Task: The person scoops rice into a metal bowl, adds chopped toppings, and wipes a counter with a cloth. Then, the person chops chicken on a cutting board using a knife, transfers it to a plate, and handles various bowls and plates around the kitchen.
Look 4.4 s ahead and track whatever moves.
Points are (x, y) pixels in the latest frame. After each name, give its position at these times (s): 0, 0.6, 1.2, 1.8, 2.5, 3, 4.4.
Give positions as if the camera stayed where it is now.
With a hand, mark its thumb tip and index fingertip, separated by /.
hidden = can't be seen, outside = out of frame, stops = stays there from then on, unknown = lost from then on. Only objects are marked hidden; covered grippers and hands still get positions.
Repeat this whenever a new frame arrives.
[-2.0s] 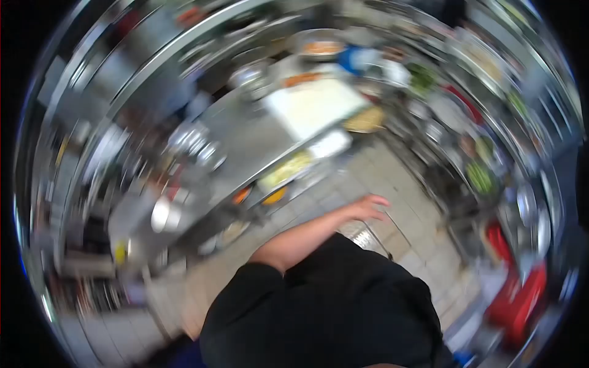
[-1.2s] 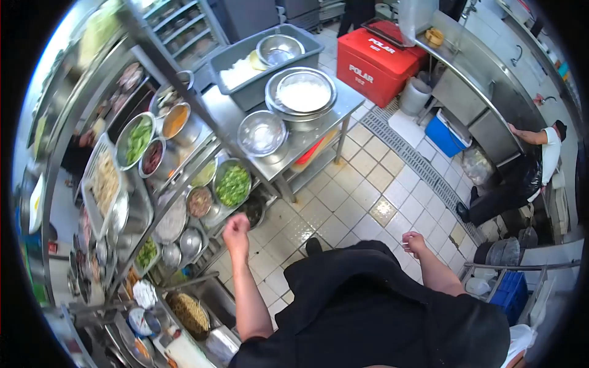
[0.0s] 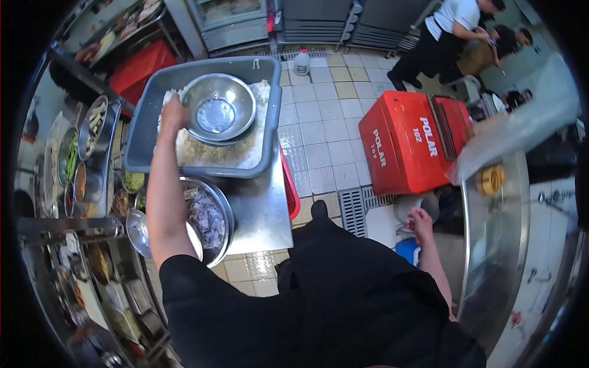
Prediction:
steel mixing bowl: (217, 107) (159, 103) (144, 92) (143, 102) (145, 104) (147, 98) (175, 90)
perforated steel strainer bowl: (219, 142) (146, 98) (131, 92) (130, 105) (130, 109) (132, 100) (133, 90)
small yellow bowl: (206, 89) (206, 89) (182, 116) (172, 148) (226, 145) (236, 114) (181, 93)
left hand: (183, 108)/(178, 99) (131, 112)/(130, 104) (138, 137)/(136, 133) (143, 141)/(139, 139) (145, 141)/(140, 141) (155, 135)/(148, 133) (201, 124)/(196, 125)
right hand: (415, 209)/(414, 209) (278, 69)/(271, 65) (182, 96)/(171, 104) (173, 136)/(166, 147) (221, 128)/(219, 147) (235, 95)/(226, 118) (191, 65)/(169, 71)

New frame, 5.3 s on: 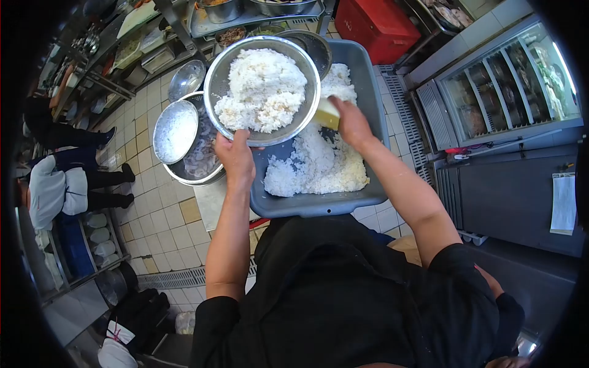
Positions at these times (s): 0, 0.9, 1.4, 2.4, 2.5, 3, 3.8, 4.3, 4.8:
steel mixing bowl: (262, 91) (276, 100) (292, 110) (310, 126) (311, 126) (271, 100) (275, 97) (278, 103) (300, 117)
small yellow bowl: (326, 113) (342, 166) (355, 80) (296, 88) (293, 93) (347, 116) (308, 164) (370, 115) (370, 87)
left hand: (246, 129)/(242, 119) (250, 127)/(252, 121) (271, 136)/(273, 127) (293, 143)/(293, 135) (293, 142)/(294, 135) (246, 139)/(243, 126) (253, 132)/(250, 123) (259, 132)/(259, 124) (283, 143)/(282, 135)
right hand: (347, 115)/(337, 97) (354, 152)/(337, 146) (385, 82)/(370, 58) (336, 100)/(318, 71) (338, 93)/(319, 65) (373, 110)/(362, 91) (325, 157)/(304, 152) (390, 115)/(374, 95) (384, 107)/(392, 80)

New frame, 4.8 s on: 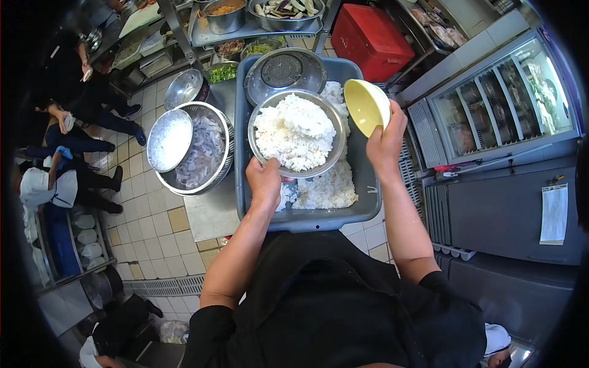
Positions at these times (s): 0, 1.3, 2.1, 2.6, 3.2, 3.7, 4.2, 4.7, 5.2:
steel mixing bowl: (296, 133) (299, 139) (269, 116) (279, 126) (240, 144) (188, 155) (150, 165) (178, 151) (186, 151)
small yellow bowl: (366, 108) (333, 136) stops
left hand: (278, 159)/(278, 151) (273, 162)/(275, 152) (243, 147)/(245, 138) (251, 151)/(256, 141) (202, 183)/(206, 167) (159, 178)/(166, 166) (127, 194)/(130, 182) (161, 180)/(163, 170) (168, 176)/(168, 165)
right hand: (379, 128)/(389, 102) (336, 115)/(337, 110) (329, 170)/(322, 162) (322, 131)/(319, 123) (342, 149)/(343, 147) (154, 148)/(159, 140) (381, 122)/(384, 123) (411, 153)/(416, 150) (294, 94)/(302, 91)

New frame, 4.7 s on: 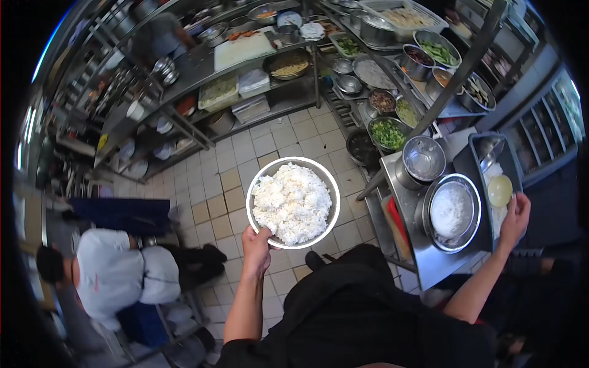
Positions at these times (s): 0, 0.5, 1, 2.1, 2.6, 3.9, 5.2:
steel mixing bowl: (293, 202) (295, 204) (351, 169) (373, 159) (373, 169) (370, 165) (367, 162)
left hand: (271, 230)/(272, 220) (273, 228)/(273, 216) (327, 171)/(331, 169) (354, 158)/(357, 157) (353, 168)/(356, 167) (347, 164)/(353, 162) (344, 164)/(348, 161)
right hand: (514, 198)/(517, 194) (407, 150)/(413, 147) (403, 143)/(414, 135) (410, 175)/(422, 175) (412, 193)/(420, 190) (389, 155)/(390, 153) (463, 179)/(464, 177)

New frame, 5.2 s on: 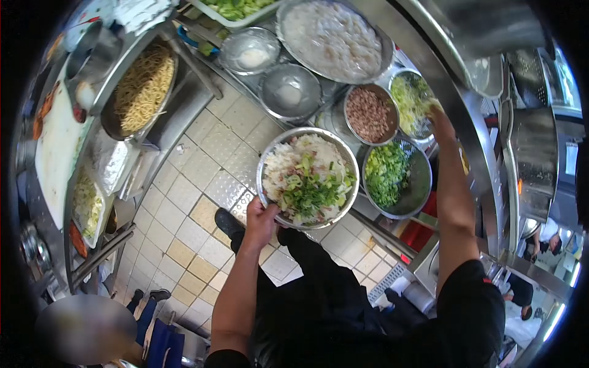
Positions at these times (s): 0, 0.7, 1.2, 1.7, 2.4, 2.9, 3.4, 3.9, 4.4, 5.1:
steel mixing bowl: (307, 178) (168, 269) (99, 326) (78, 324) (87, 345) (86, 342) (83, 337) (81, 334) (80, 325) (77, 322)
yellow cloth: hidden hidden (68, 310) (68, 310) (68, 310) (70, 307) (73, 302) (58, 276) (89, 327) (67, 275)
left hand: (277, 205)/(280, 193) (194, 268)/(188, 253) (124, 320)/(119, 312) (104, 325)/(100, 319) (105, 343)/(102, 341) (103, 345)/(102, 343) (99, 342)/(97, 339) (92, 333)/(91, 331) (91, 325)/(90, 322) (91, 319)/(95, 319)
right hand: (436, 111)/(434, 105) (189, 267)/(167, 246) (77, 329)/(73, 323) (71, 327)/(71, 328) (83, 346)/(83, 345) (69, 303)/(68, 302) (77, 304)/(73, 299) (60, 275)/(59, 270) (93, 327)/(89, 323) (72, 273)/(76, 270)

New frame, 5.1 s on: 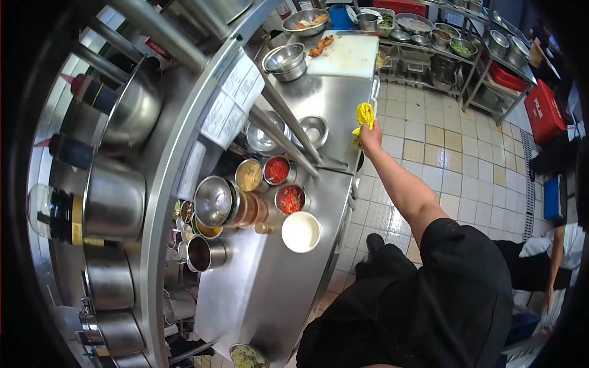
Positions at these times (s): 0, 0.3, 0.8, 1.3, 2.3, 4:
yellow cloth: (364, 120) (355, 91) (292, 91) (376, 115) (242, 321) hidden
left hand: (290, 335)/(297, 333) (303, 315)/(312, 314) (352, 319)/(363, 315) (382, 344)/(386, 334) outside outside
right hand: (366, 125)/(370, 122) (351, 94)/(359, 87) (294, 96)/(291, 91) (371, 114)/(367, 113) (245, 310)/(241, 311) (268, 360)/(268, 359)

